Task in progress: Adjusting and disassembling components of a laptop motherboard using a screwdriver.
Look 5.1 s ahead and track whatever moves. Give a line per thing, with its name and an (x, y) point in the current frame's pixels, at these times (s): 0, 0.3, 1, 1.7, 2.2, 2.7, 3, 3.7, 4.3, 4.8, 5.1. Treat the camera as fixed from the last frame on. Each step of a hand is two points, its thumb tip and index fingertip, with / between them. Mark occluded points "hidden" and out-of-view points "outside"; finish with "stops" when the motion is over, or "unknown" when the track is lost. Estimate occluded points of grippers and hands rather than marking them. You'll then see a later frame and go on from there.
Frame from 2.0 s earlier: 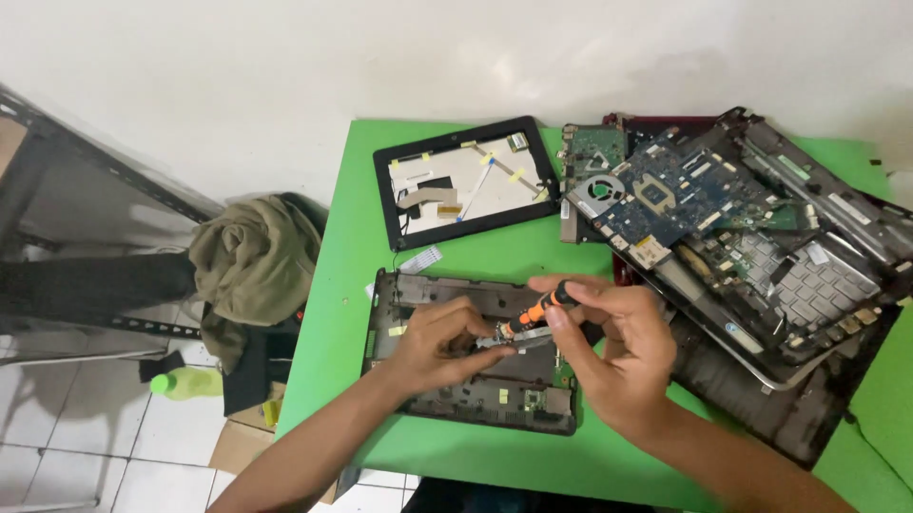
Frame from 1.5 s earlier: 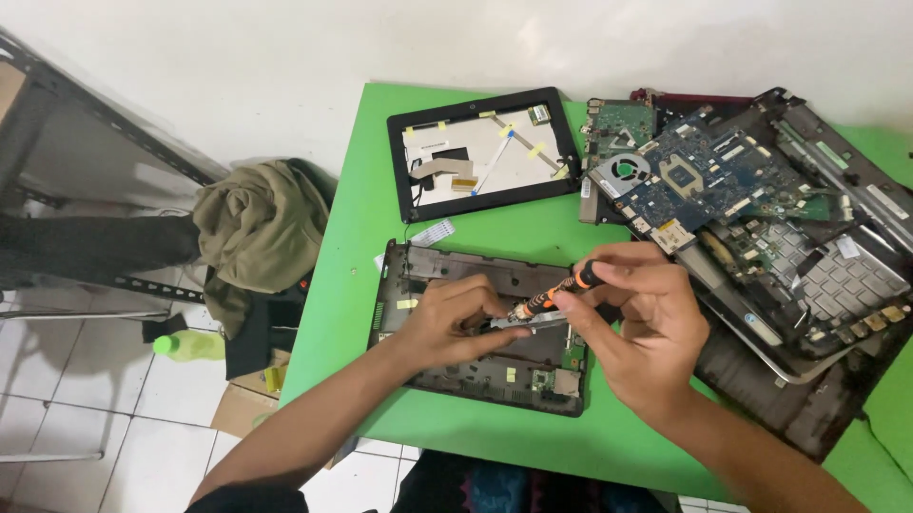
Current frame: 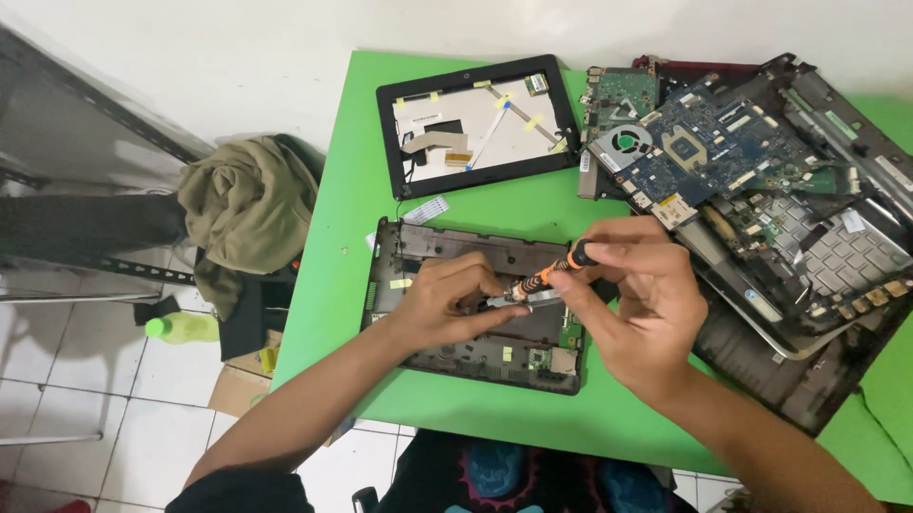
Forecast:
orange and black screwdriver: (551, 272) (551, 262) (548, 268) (554, 268) (558, 260) (558, 266) (560, 258) (574, 237) (570, 244) (573, 241) (577, 238)
right hand: (561, 279)/(600, 253) (576, 262)/(593, 236) (563, 274)/(591, 252) (571, 268)/(601, 244) (577, 262)/(607, 243) (566, 272)/(608, 243) (571, 260)/(604, 235) (590, 242)/(623, 212) (586, 243)/(619, 218) (586, 241)/(626, 216) (593, 238)/(632, 214)

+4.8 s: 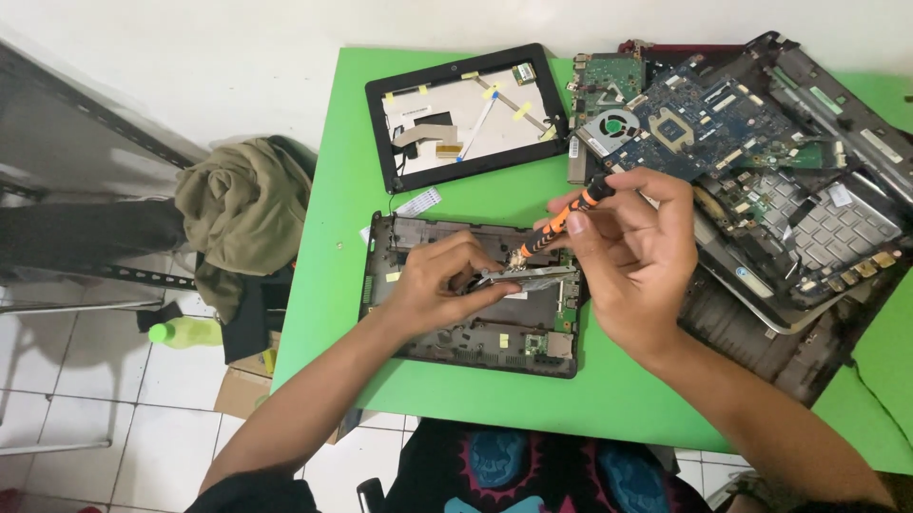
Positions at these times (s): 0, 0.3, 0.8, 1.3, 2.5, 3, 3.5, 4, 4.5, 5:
orange and black screwdriver: (561, 221) (564, 218) (553, 220) (533, 257) (549, 234) (549, 229) (551, 230) (556, 220) (580, 212) (611, 201)
laptop hard drive: (528, 278) (529, 276) (525, 278) (518, 281) (527, 279) (526, 280) (528, 279) (528, 278) (523, 275) (512, 269)
silver metal hard drive caddy: (528, 275) (529, 274) (525, 276) (518, 278) (527, 277) (526, 277) (528, 277) (527, 275) (523, 268) (509, 262)
left hand: (513, 292)/(498, 272) (513, 294)/(498, 274) (513, 294)/(497, 275) (513, 294)/(495, 277) (515, 296)/(499, 278) (516, 296)/(502, 275) (516, 296)/(498, 277) (515, 294)/(499, 276) (511, 283)/(495, 267) (498, 255)/(473, 240)
right hand: (573, 220)/(611, 194) (580, 217)/(616, 192) (567, 218)/(598, 189) (546, 272)/(570, 247) (567, 224)/(600, 203) (563, 226)/(595, 197) (575, 223)/(594, 197) (575, 215)/(607, 189) (612, 200)/(651, 179) (651, 183)/(691, 165)

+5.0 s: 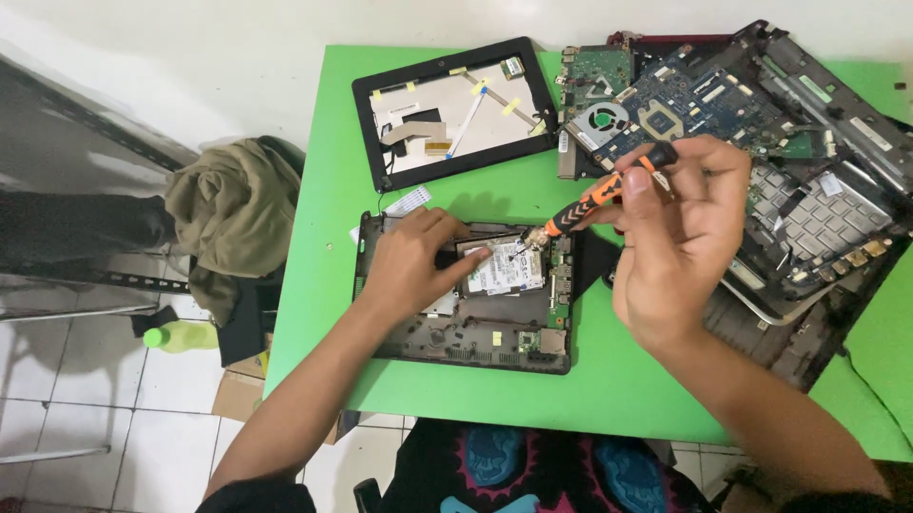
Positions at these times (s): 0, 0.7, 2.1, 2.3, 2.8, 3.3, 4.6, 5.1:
orange and black screwdriver: (598, 197) (557, 214) (538, 229) (538, 229) (589, 206) (655, 200) (618, 225) (588, 221)
silver metal hard drive caddy: (499, 259) hidden hidden hidden hidden hidden (504, 284) (497, 274)
left hand: (488, 253)/(463, 238) (484, 266)/(484, 263) (490, 276)/(495, 265) (490, 278)/(490, 267) (505, 297)/(504, 263) (506, 298)/(511, 280) (484, 288)/(489, 266) (493, 280)/(487, 274)
right hand: (637, 177)/(676, 159) (585, 200)/(621, 182) (555, 216)/(580, 191) (554, 217)/(580, 191) (611, 189)/(650, 163) (681, 174)/(739, 148) (648, 209)/(681, 189) (625, 203)/(663, 188)

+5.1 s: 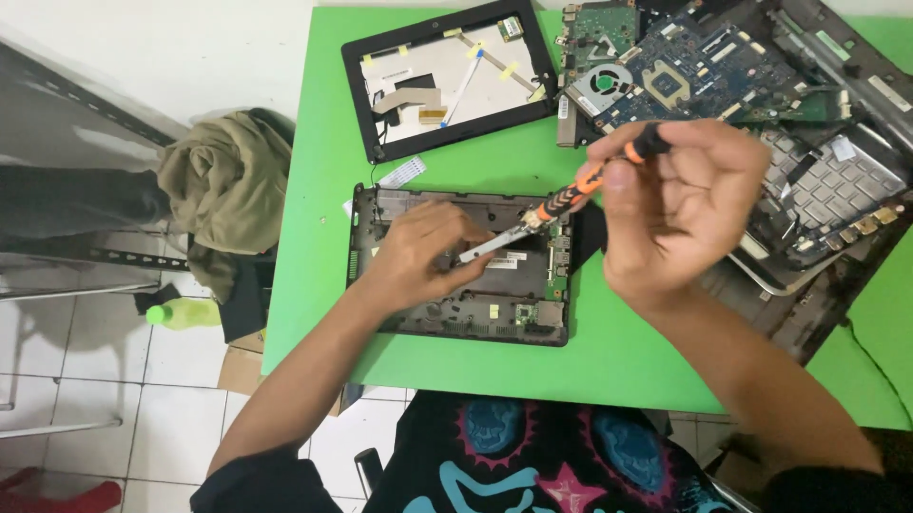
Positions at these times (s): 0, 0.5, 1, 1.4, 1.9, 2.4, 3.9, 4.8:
orange and black screwdriver: (586, 184) (516, 228) (508, 237) (504, 241) (500, 239) hidden (460, 235) (453, 242)
left hand: (490, 251)/(484, 245) (487, 273)/(473, 262) (483, 271)/(477, 261) (486, 266)/(476, 260) (486, 267)/(472, 261) (487, 268)/(460, 264) (486, 269)/(466, 264) (485, 268)/(478, 253)
right hand: (626, 164)/(667, 146) (532, 213)/(559, 189) (524, 229)/(550, 207) (510, 237)/(539, 216) (510, 235)/(539, 215) (456, 252)/(459, 240) (459, 241)/(468, 218) (458, 247)/(455, 229)

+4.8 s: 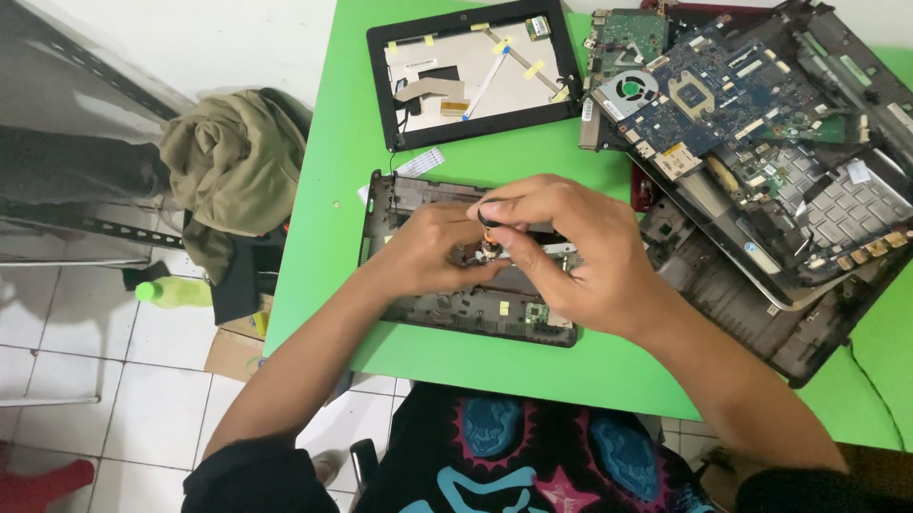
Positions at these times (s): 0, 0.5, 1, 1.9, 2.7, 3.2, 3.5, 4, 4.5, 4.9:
orange and black screwdriver: (491, 231) (488, 232) (485, 227) (493, 222) (495, 227) (495, 230) (492, 221) (499, 231) (498, 221) (511, 200)
left hand: (504, 262)/(498, 247) (500, 263)/(489, 256) (501, 261)/(494, 252) (506, 261)/(475, 254) (503, 263)/(492, 249) (495, 259)/(477, 257) (498, 262)/(486, 257) (508, 263)/(483, 254) (507, 263)/(487, 251) (506, 263)/(474, 256)
right hand: (495, 236)/(494, 218) (492, 238)/(492, 222) (503, 225)/(486, 210) (501, 224)/(501, 204) (503, 225)/(502, 212) (477, 250)/(501, 219) (490, 233)/(500, 213) (488, 233)/(508, 214) (501, 221)/(510, 207) (508, 199)/(530, 155)

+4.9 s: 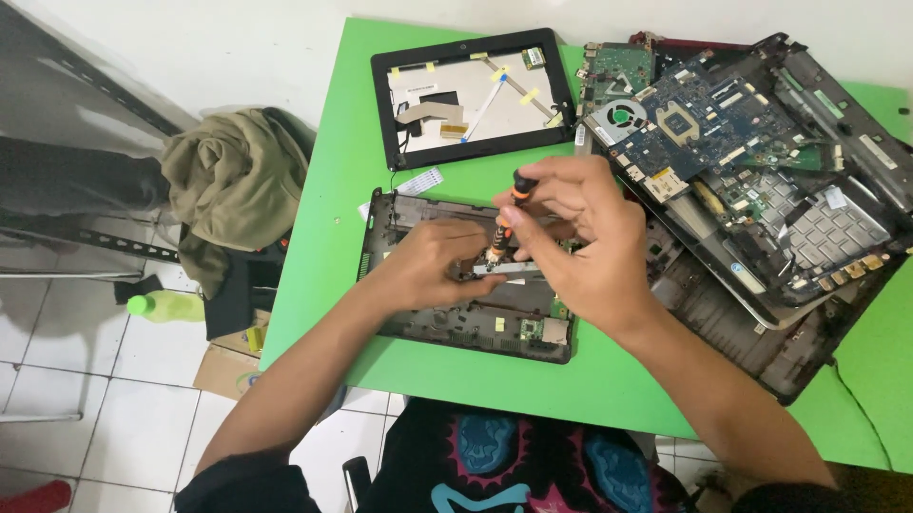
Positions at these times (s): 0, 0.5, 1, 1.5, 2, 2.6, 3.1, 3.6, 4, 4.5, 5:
orange and black screwdriver: (509, 219) (598, 170) (683, 147) (686, 161) (612, 218) (614, 215) (639, 213) (639, 217) (636, 216) stops
laptop hard drive: (519, 266) (517, 250) hidden hidden hidden hidden hidden (564, 271) stops
silver metal hard drive caddy: (519, 266) (517, 254) (520, 272) (520, 272) (520, 272) (520, 272) (529, 267) (538, 244) (472, 154) (512, 166) (536, 194)
left hand: (502, 280)/(472, 272) (501, 254)/(496, 238) (505, 236)/(507, 203) (589, 230)/(588, 226) (575, 243)/(589, 234) (569, 242)/(586, 229) (537, 313)/(541, 239) (552, 264)/(546, 232) (487, 170)/(459, 134) (496, 189)/(507, 181) (543, 319)/(544, 251)
right hand: (506, 218)/(528, 178) (614, 152)/(663, 115) (708, 122)/(782, 89) (720, 139)/(782, 115) (629, 209)/(661, 187) (635, 207)/(664, 183) (662, 199)/(695, 177) (669, 196)/(699, 174) (659, 197)/(689, 174) (655, 199)/(681, 173) (651, 198)/(678, 175)

